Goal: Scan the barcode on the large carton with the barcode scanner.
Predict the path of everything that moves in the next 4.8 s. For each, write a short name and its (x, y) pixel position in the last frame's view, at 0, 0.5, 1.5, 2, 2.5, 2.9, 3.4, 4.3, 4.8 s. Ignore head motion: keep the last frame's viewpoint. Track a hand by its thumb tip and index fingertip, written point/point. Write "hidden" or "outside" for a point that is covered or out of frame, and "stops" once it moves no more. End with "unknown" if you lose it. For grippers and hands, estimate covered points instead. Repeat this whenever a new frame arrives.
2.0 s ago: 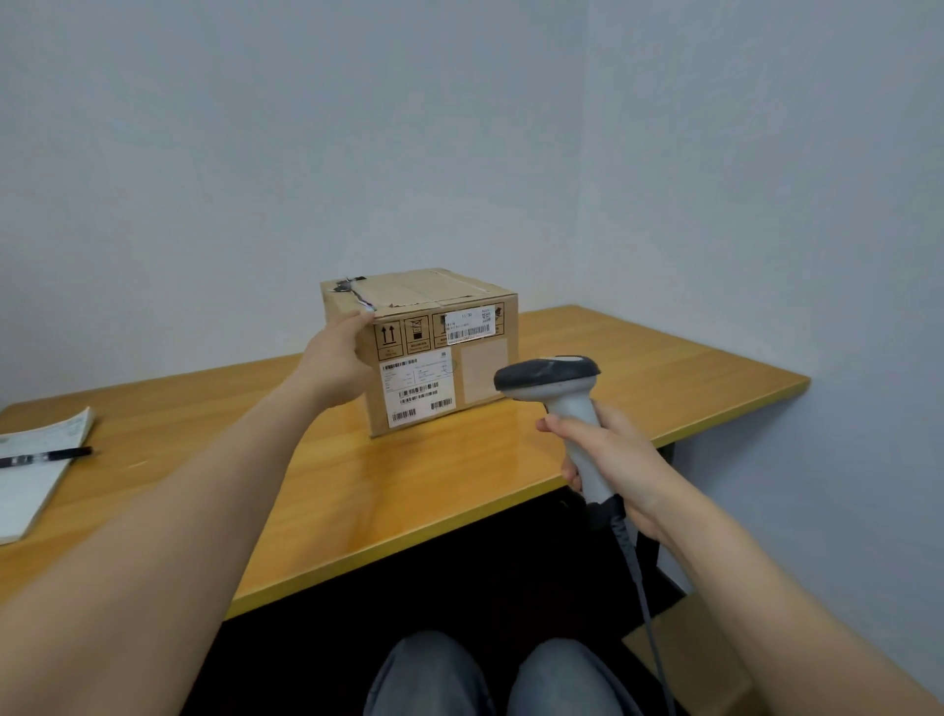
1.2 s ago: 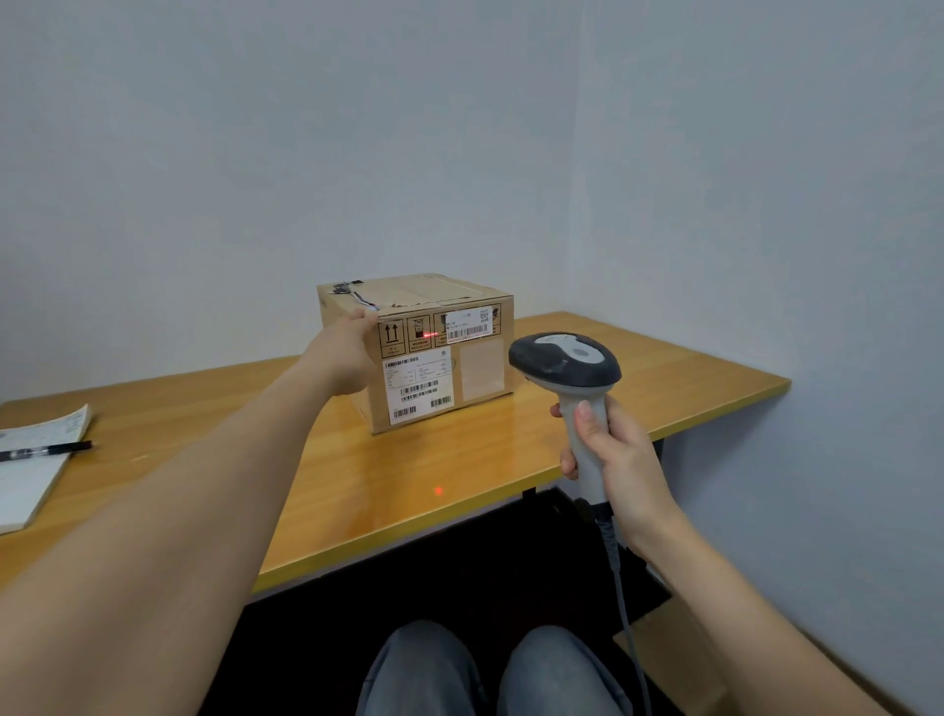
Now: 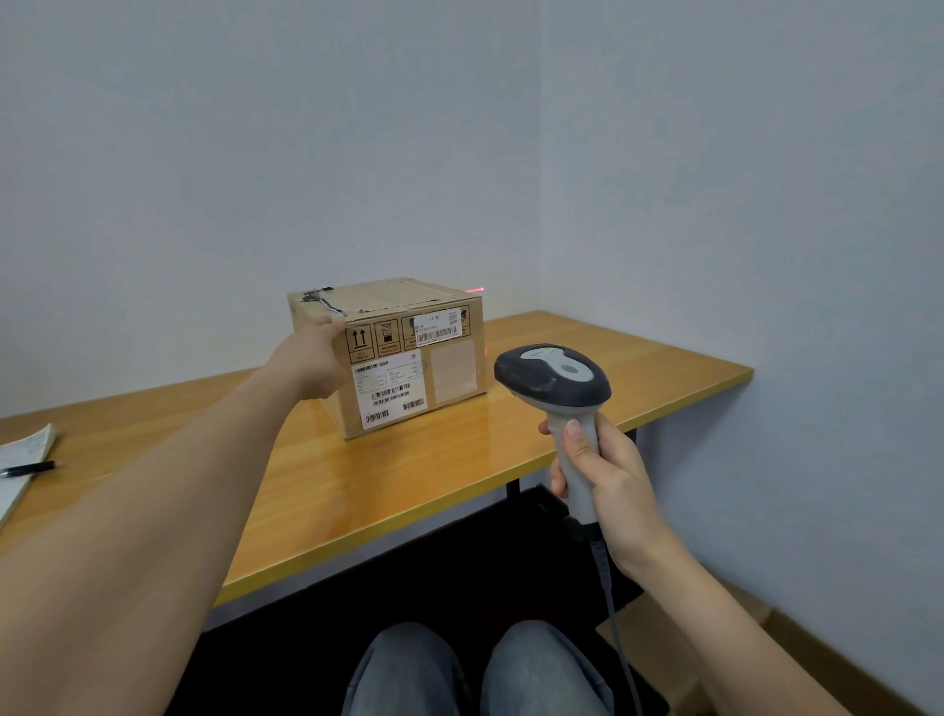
gray corded barcode scanner: (566, 413) (555, 422) (502, 449) (511, 448) (518, 450) (512, 454) (510, 455) (516, 453) (541, 402)
left hand: (317, 372)/(340, 316) (317, 373)/(339, 316) (314, 374)/(341, 319) (313, 376)/(339, 318) (314, 372)/(341, 316) (315, 372)/(340, 318) (314, 372)/(339, 314) (318, 369)/(344, 317) (353, 312)/(340, 303)
right hand: (563, 420)/(537, 425) (543, 425)/(525, 430) (500, 434)/(484, 460) (509, 436)/(492, 458) (515, 442)/(497, 462) (508, 445)/(491, 466) (511, 449)/(488, 468) (514, 443)/(494, 467) (532, 437)/(523, 406)

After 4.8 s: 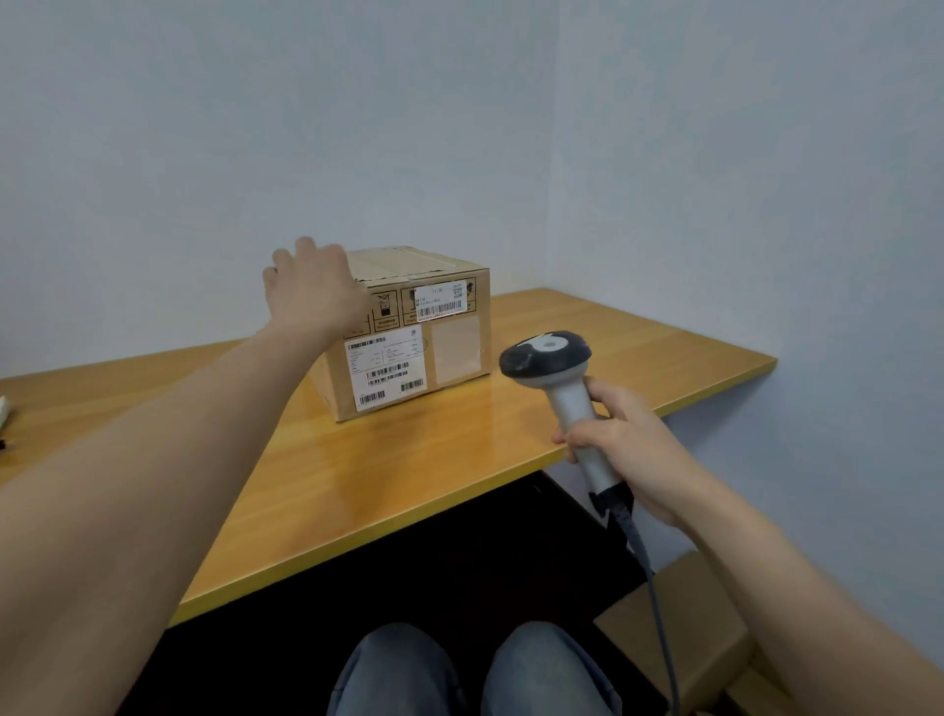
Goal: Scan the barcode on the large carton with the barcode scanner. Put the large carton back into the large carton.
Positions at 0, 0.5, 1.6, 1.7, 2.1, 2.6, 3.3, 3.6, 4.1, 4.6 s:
gray corded barcode scanner: (566, 397) (562, 337) (527, 345) (525, 342) (544, 364) stops
large sealed carton with shipping labels: (394, 329) (394, 329) (394, 329) (394, 329) (391, 324) (410, 325) (403, 301) (433, 272) (618, 208) (692, 222)
left hand: (346, 282)/(330, 270) (371, 246)/(349, 248) (388, 266)/(377, 270) (384, 266)/(361, 271) (358, 265)/(303, 263) (370, 269)/(336, 301) (346, 288)/(308, 296) (367, 263)/(327, 262) (556, 206)/(492, 186) (646, 228)/(599, 234)
right hand: (552, 436)/(540, 398) (544, 346)/(564, 310) (521, 364)/(534, 333) (518, 344)/(535, 323) (461, 258)/(481, 272) (490, 262)/(488, 289) (479, 284)/(479, 299) (525, 262)/(515, 282) (774, 231)/(714, 248) (872, 207)/(891, 207)

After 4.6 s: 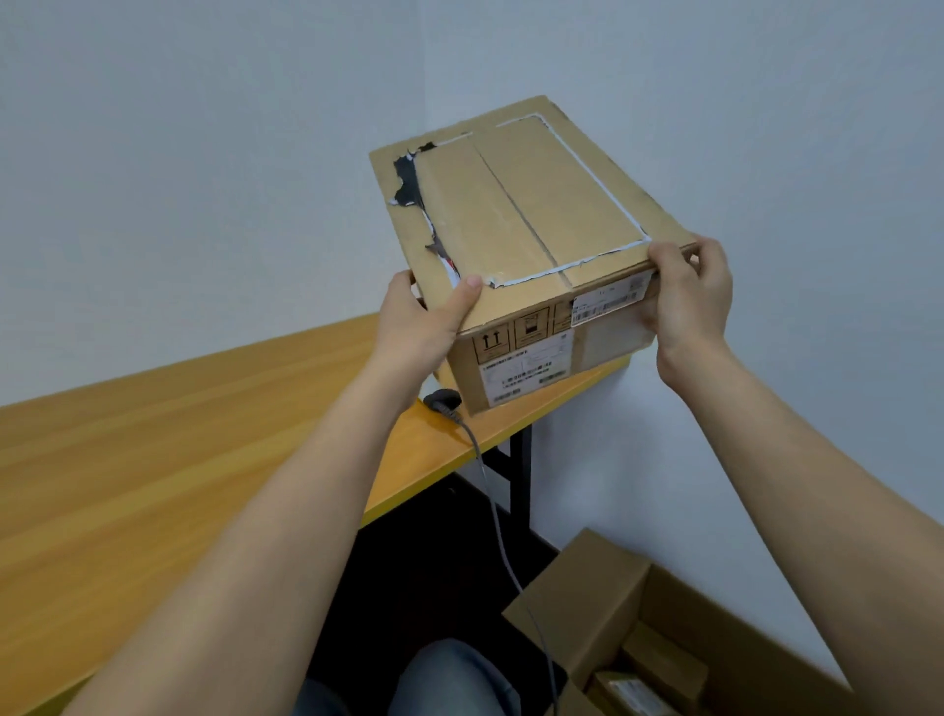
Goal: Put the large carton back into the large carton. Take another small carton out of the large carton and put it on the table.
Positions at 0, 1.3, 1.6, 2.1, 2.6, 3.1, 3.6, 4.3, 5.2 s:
large sealed carton with shipping labels: (528, 254) (522, 333) stops
small carton with yellow tape and large white label: (634, 697) (634, 697) (634, 697) (644, 697) outside outside stops
small narrow carton with blue and white label: hidden hidden hidden hidden outside outside outside (645, 699) (675, 552)
left hand: (478, 269)/(444, 271) (641, 563)/(643, 563) (644, 646)/(644, 639) (619, 665)/(618, 648) (615, 677)/(614, 664) (627, 641)/(618, 654) (619, 634)/(615, 655) (627, 645)/(628, 647) (638, 510)/(623, 500)
right hand: (649, 246)/(663, 245) (688, 520)/(677, 503) (703, 637)/(694, 633) (646, 686)/outside outside outside outside (649, 695)/outside (721, 527)/(669, 566)

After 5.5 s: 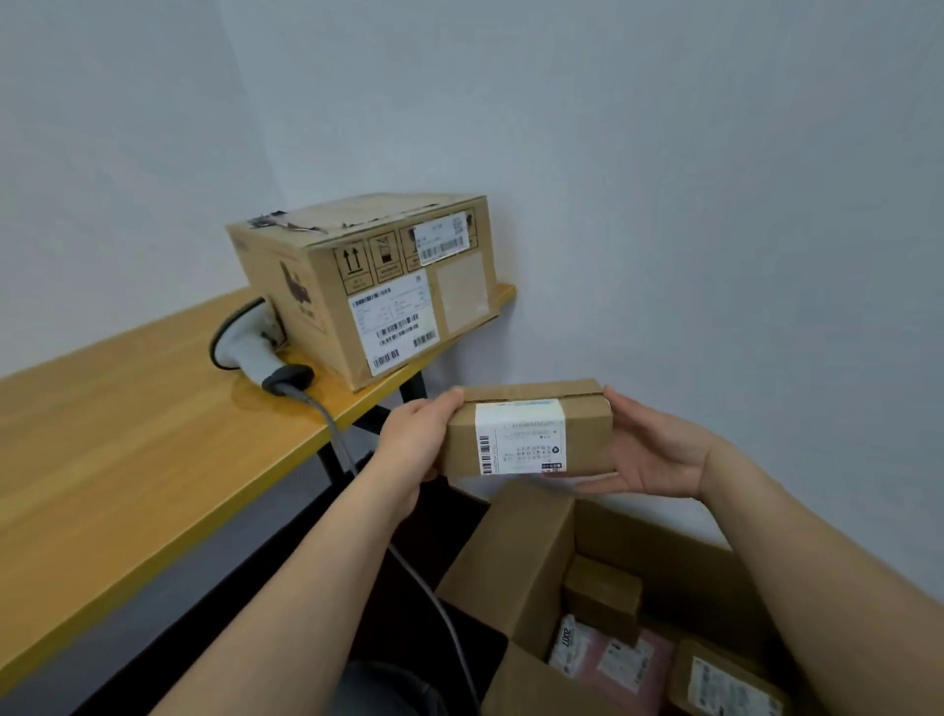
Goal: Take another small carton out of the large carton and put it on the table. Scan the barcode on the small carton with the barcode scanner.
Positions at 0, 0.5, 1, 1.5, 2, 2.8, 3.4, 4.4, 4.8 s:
gray corded barcode scanner: (255, 351) (255, 351) (255, 351) (245, 351) (253, 353) (148, 304) (27, 336) (64, 346) (52, 391)
small narrow carton with blue and white label: (528, 431) (356, 368) (17, 401) outside outside (32, 457) outside outside outside
left hand: (459, 385)/(467, 408) (307, 337)/(344, 378) (27, 420)/(41, 408) (18, 499)/(13, 436) (24, 491)/(9, 433) outside/(7, 428) outside outside outside
right hand: (595, 391)/(547, 408) (465, 292)/(420, 328) (246, 352)/(258, 341) (267, 378)/(276, 358) (263, 377)/(281, 359) (90, 354)/(144, 330) outside/(45, 357) outside outside

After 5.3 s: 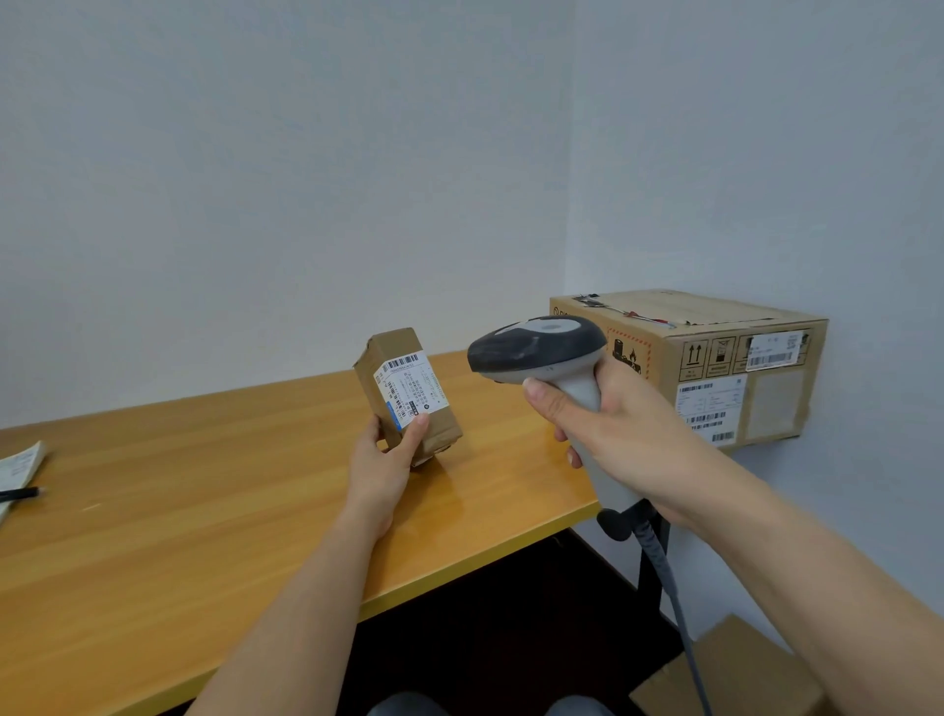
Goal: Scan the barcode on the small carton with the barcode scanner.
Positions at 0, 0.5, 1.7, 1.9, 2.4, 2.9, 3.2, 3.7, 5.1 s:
gray corded barcode scanner: (568, 399) (574, 393) (589, 396) (582, 401) (560, 406) (532, 407) (544, 402) (561, 399) (665, 470)
small narrow carton with blue and white label: (407, 394) (408, 395) (383, 402) (401, 401) (391, 399) (384, 393) (402, 387) (388, 387) (454, 417)
left hand: (424, 411)/(397, 399) (423, 409)/(396, 400) (359, 414)/(393, 406) (360, 403)/(410, 404) (389, 400)/(395, 398) (410, 419)/(364, 400) (434, 429)/(363, 390) (424, 431)/(346, 395) (427, 466)/(407, 385)
right hand: (521, 374)/(520, 350) (522, 364)/(514, 357) (541, 359)/(530, 362) (536, 363)/(527, 367) (515, 376)/(513, 368) (486, 374)/(485, 368) (502, 362)/(500, 364) (521, 357)/(519, 366) (633, 444)/(610, 450)

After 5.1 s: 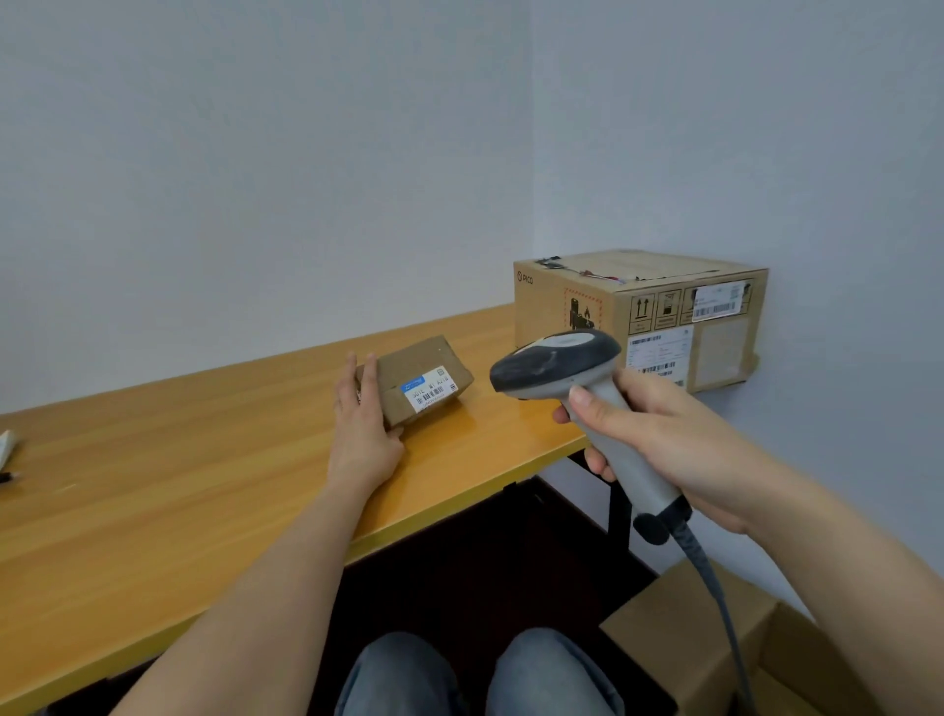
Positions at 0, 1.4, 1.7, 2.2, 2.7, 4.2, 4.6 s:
gray corded barcode scanner: (593, 409) (671, 405) (678, 401) (683, 399) (690, 400) (448, 375) (448, 383)
small narrow carton with blue and white label: (417, 381) (417, 380) (417, 380) (417, 379) (417, 379) (372, 347) (375, 347)
left hand: (395, 429)/(369, 353) (393, 432)/(370, 355) (393, 431)/(370, 354) (393, 431)/(368, 354) (394, 431)/(367, 354) (392, 397)/(318, 357) (394, 397)/(319, 357)
right hand: (562, 387)/(547, 396) (646, 370)/(601, 391) (656, 364)/(607, 393) (659, 361)/(612, 396) (673, 362)/(620, 398) (441, 408)/(451, 345) (438, 405)/(453, 351)

